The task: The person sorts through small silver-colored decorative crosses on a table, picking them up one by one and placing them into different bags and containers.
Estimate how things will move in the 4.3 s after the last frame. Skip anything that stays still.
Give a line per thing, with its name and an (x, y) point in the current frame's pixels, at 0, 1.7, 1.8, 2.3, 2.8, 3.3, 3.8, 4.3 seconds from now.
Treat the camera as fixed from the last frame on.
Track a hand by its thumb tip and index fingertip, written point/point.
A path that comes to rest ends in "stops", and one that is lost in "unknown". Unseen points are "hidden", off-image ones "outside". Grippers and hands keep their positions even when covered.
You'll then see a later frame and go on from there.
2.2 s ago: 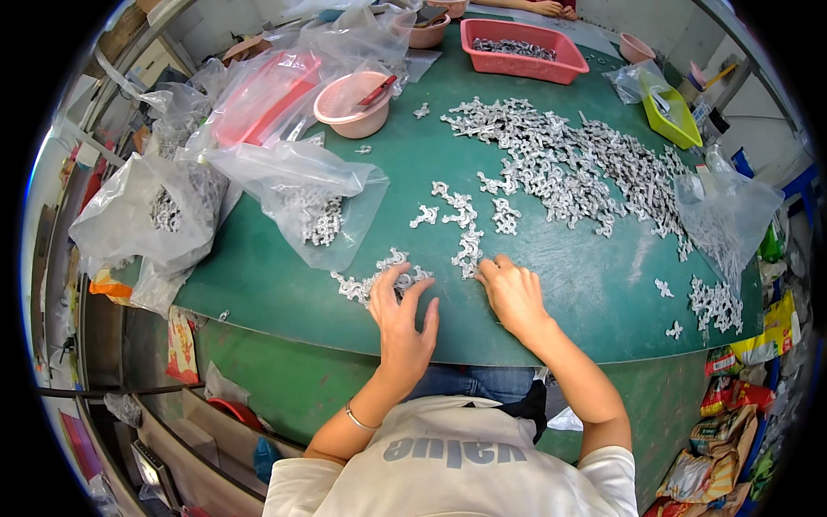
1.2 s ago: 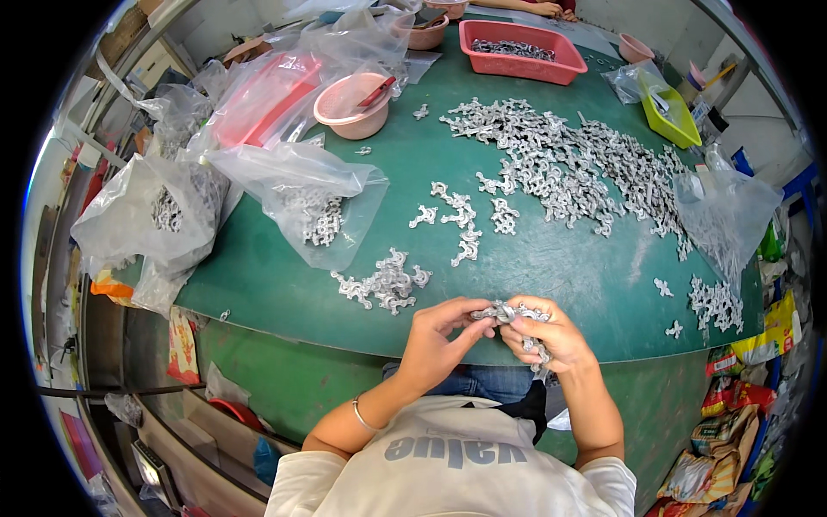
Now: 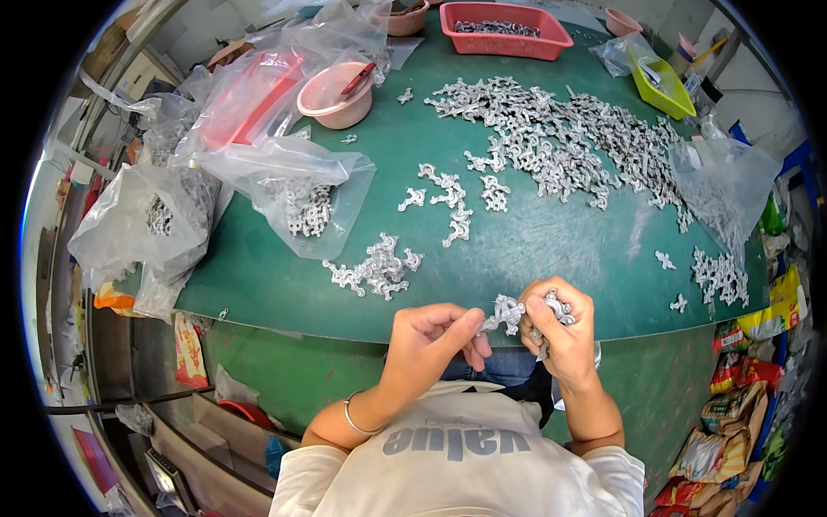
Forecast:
small silver cross: (504, 314) (510, 315) (512, 311) (520, 320) (521, 319) hidden hidden hidden
small silver cross: (457, 227) (457, 227) (457, 227) (457, 227) (457, 227) (457, 227) (469, 233) (518, 307)
left hand: (473, 314)/(484, 334) (494, 341)/(491, 311) (498, 341)/(495, 309) (506, 359)/(506, 323) (507, 356)/(506, 323) (508, 335)/(504, 298) (459, 254)/(457, 240) (505, 325)/(514, 300)
right hand: (530, 297)/(526, 310) (536, 293)/(524, 300) (538, 290)/(526, 297) (538, 286)/(524, 300) (539, 287)/(524, 298) (556, 274)/(541, 285) (557, 275)/(546, 264) (538, 306)/(530, 291)

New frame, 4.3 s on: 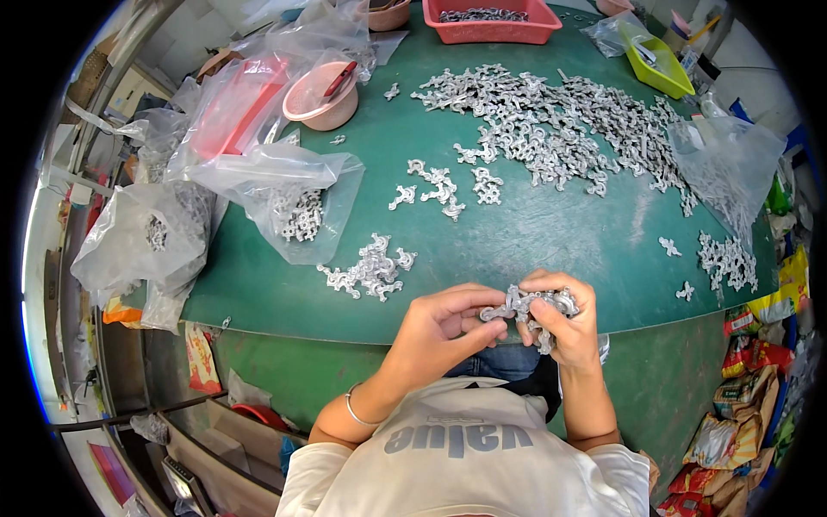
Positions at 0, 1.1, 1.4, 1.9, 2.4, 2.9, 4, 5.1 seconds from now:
bunch of silver crosses: (552, 313) (582, 339) (579, 339) (571, 335) (568, 332) (571, 330) (679, 128) hidden
small silver cross: (509, 306) (549, 343) (549, 353) (543, 350) (533, 323) (541, 325) hidden hidden
left hand: (497, 325)/(506, 299) (521, 368)/(533, 335) (531, 385)/(537, 307) (529, 387)/(541, 322) (500, 321)/(526, 333) (508, 333)/(535, 336) (472, 306)/(479, 286) (458, 284)/(465, 277)
right hand: (532, 304)/(523, 288) (577, 330)/(563, 317) (571, 326)/(558, 322) (565, 321)/(551, 322) (566, 306)/(559, 320) (569, 302)/(561, 320) (665, 113)/(665, 126) (656, 111)/(661, 108)

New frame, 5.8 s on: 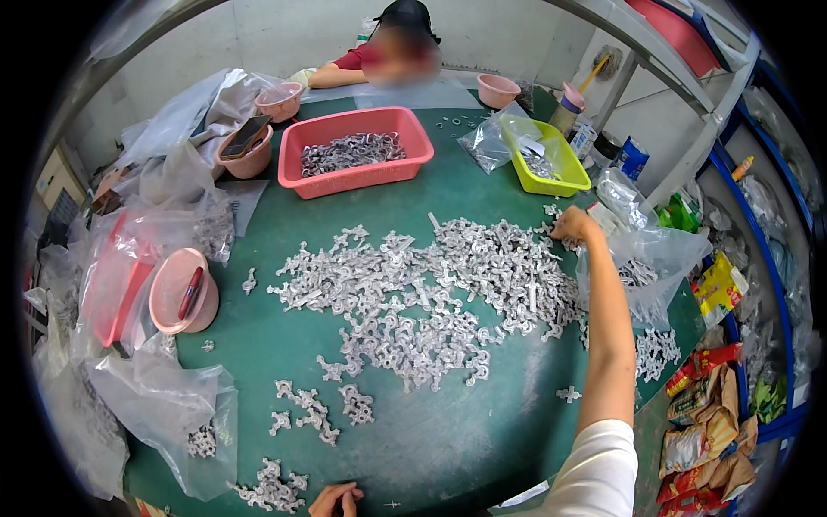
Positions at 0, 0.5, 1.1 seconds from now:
right hand: (556, 236)/(563, 234) (551, 250)/(553, 245) (535, 292)/(532, 280)

